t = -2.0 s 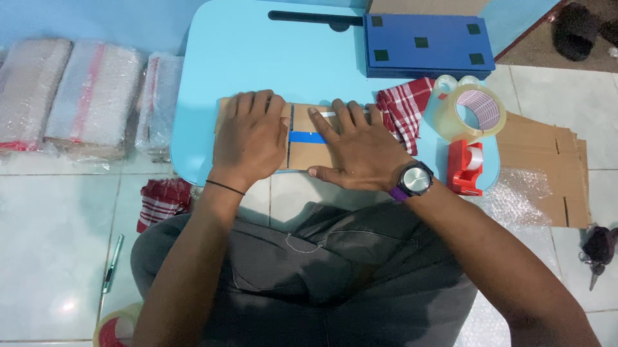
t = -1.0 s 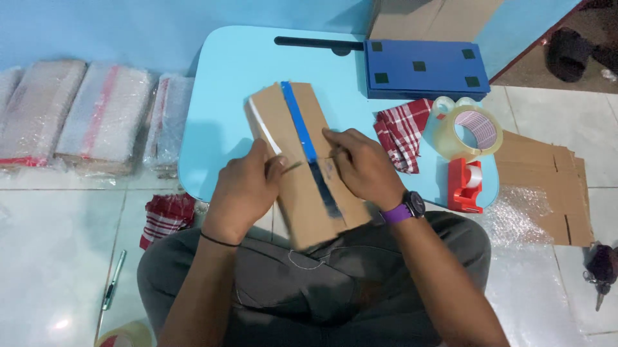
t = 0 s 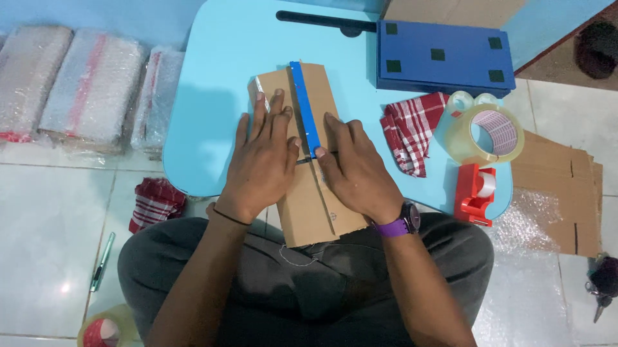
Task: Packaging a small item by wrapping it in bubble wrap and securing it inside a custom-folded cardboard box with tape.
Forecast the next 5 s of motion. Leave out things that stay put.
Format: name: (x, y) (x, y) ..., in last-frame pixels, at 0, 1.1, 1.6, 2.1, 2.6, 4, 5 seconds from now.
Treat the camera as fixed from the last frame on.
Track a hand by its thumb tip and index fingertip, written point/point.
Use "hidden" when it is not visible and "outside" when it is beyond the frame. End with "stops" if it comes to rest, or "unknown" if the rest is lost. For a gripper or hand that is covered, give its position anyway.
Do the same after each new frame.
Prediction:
brown cardboard box with blue tape: (308, 157) (307, 165) (297, 155) (302, 152) (300, 151) (286, 128) (291, 134)
red tape dispenser: (474, 195) (474, 195) (474, 195) (474, 195) (474, 195) (474, 195) (423, 226)
left hand: (298, 138)/(291, 113) (275, 147)/(266, 130) (271, 168)/(249, 127) (279, 154)/(266, 137) (304, 190)/(270, 146) (296, 157)/(259, 137) (403, 274)/(388, 213)
right hand: (320, 149)/(324, 117) (342, 185)/(360, 151) (343, 154)/(338, 128) (334, 149)/(338, 130) (335, 164)/(343, 125) (453, 219)/(528, 204) (425, 258)/(474, 238)

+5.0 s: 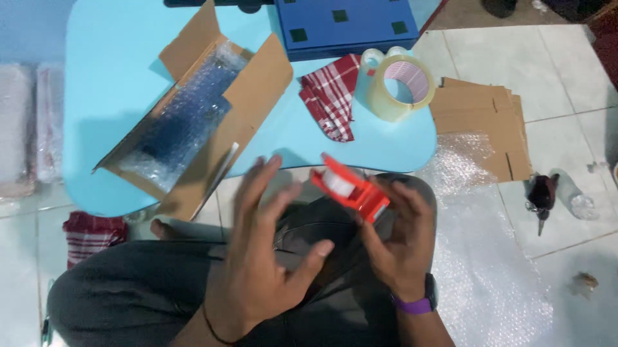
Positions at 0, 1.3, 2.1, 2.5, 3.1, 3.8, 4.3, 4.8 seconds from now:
red tape dispenser: (351, 189) (305, 219) (305, 218) (306, 217) (299, 207) (294, 216) (291, 228) (286, 224)
left hand: (321, 240)/(296, 183) (296, 234)/(287, 196) (284, 224)/(287, 198) (278, 221)/(285, 197) (278, 225)/(279, 192) (286, 262)/(275, 207) (265, 281)/(262, 216) (253, 277)/(258, 209)
right hand: (359, 218)/(396, 187) (326, 246)/(347, 209) (327, 245)/(348, 209) (328, 241)/(347, 207) (323, 229)/(324, 212) (329, 232)/(331, 234) (360, 234)/(364, 240) (369, 236)/(364, 235)

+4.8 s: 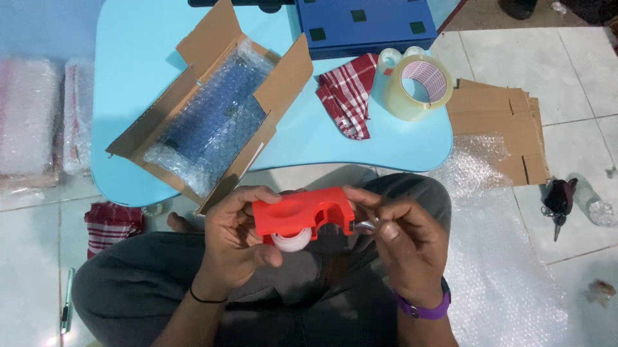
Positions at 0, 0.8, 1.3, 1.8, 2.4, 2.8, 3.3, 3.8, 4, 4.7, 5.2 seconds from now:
brown cardboard box with blue tape: (210, 120) (210, 120) (210, 120) (210, 120) (210, 120) (210, 120) (210, 120) (224, 121) (227, 120) (234, 118) (213, 119)
red tape dispenser: (303, 215) (303, 210) (304, 217) (314, 225) (408, 136) (421, 126) (414, 126) stops
left hand: (274, 261)/(277, 199) (275, 257)/(276, 196) (274, 252)/(283, 200) (289, 244)/(300, 195) (438, 150)/(411, 119) (440, 143)/(416, 111) (122, 114)/(97, 90) (163, 162)/(165, 138) (190, 170)/(182, 142) (211, 192)/(214, 159) (213, 187)/(213, 166)
right hand: (386, 227)/(380, 226) (386, 211)/(388, 218) (358, 212)/(362, 214) (375, 200)/(377, 208) (539, 192)/(510, 188) (455, 175)/(473, 163) (376, 199)/(403, 183) (224, 188)/(250, 148) (221, 186)/(245, 146) (236, 182)/(250, 134) (238, 164)/(233, 115)

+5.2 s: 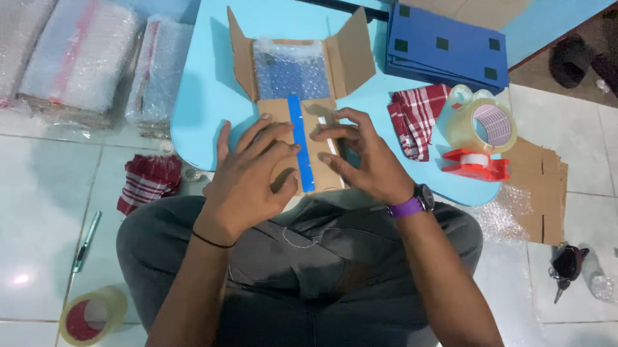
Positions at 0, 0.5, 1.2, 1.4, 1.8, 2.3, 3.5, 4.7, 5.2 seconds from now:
red tape dispenser: (476, 166) (476, 166) (476, 166) (476, 166) (476, 166) (476, 166) (465, 163) (317, 172) (317, 172)
left hand: (294, 175)/(297, 155) (306, 173)/(297, 154) (306, 173)/(298, 153) (304, 173)/(298, 154) (303, 174)/(298, 153) (305, 170)/(296, 156) (318, 175)/(311, 157) (324, 190)/(308, 163) (323, 189)/(302, 171)
right hand: (322, 159)/(333, 114) (339, 148)/(335, 158) (319, 156)/(327, 169) (318, 155)/(325, 169) (324, 151)/(327, 169) (309, 160)/(327, 165) (471, 180)/(516, 153) (332, 181)/(334, 168) (335, 152)/(335, 164)

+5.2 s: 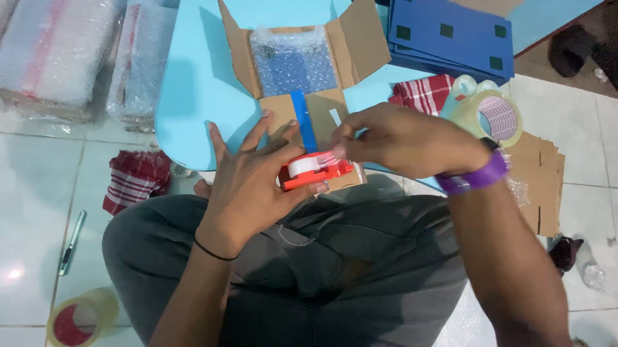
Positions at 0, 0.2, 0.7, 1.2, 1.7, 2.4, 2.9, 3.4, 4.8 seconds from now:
brown cardboard box with blue tape: (299, 103) (300, 104) (302, 104) (303, 104) (309, 103) (315, 107) (316, 107) (318, 108) (322, 117)
left hand: (324, 188)/(302, 169) (323, 188)/(301, 169) (322, 190)/(302, 167) (322, 187)/(306, 137) (317, 188)/(319, 152) stops
right hand: (338, 149)/(337, 162) (355, 147)/(350, 160) (351, 157)/(354, 161) (349, 156)/(355, 163) (348, 154)/(354, 161) (353, 134)/(360, 143) (321, 123)/(329, 127) (327, 131)/(359, 141) (365, 122)/(362, 127)

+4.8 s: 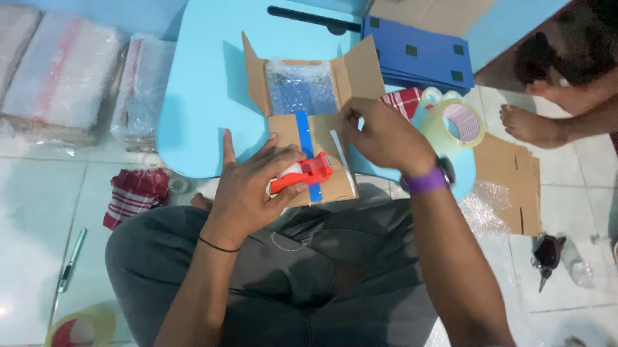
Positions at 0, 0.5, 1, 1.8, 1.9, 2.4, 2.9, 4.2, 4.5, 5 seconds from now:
brown cardboard box with blue tape: (305, 123) (307, 122) (305, 124) (311, 126) (311, 125) (307, 124) (307, 125) (312, 125) (313, 124) (317, 131)
red tape dispenser: (301, 173) (300, 176) (301, 170) (303, 171) (302, 170) (299, 170) (299, 172) (277, 163) (220, 140) (194, 117)
left hand: (306, 185)/(302, 156) (305, 186)/(303, 156) (305, 186)/(302, 146) (304, 183)/(304, 152) (304, 183)/(304, 151) (301, 184)/(303, 149) (299, 185)/(304, 151) (283, 175)/(278, 146) (229, 146)/(212, 125) (215, 136)/(164, 91)
right hand: (343, 128)/(342, 133) (309, 159)/(318, 167) (332, 156)/(329, 160) (327, 158)/(334, 161) (328, 155)/(335, 159) (313, 115)/(322, 128) (312, 126)/(335, 135) (326, 212)/(329, 171) (333, 207)/(339, 168) (357, 221)/(348, 178)

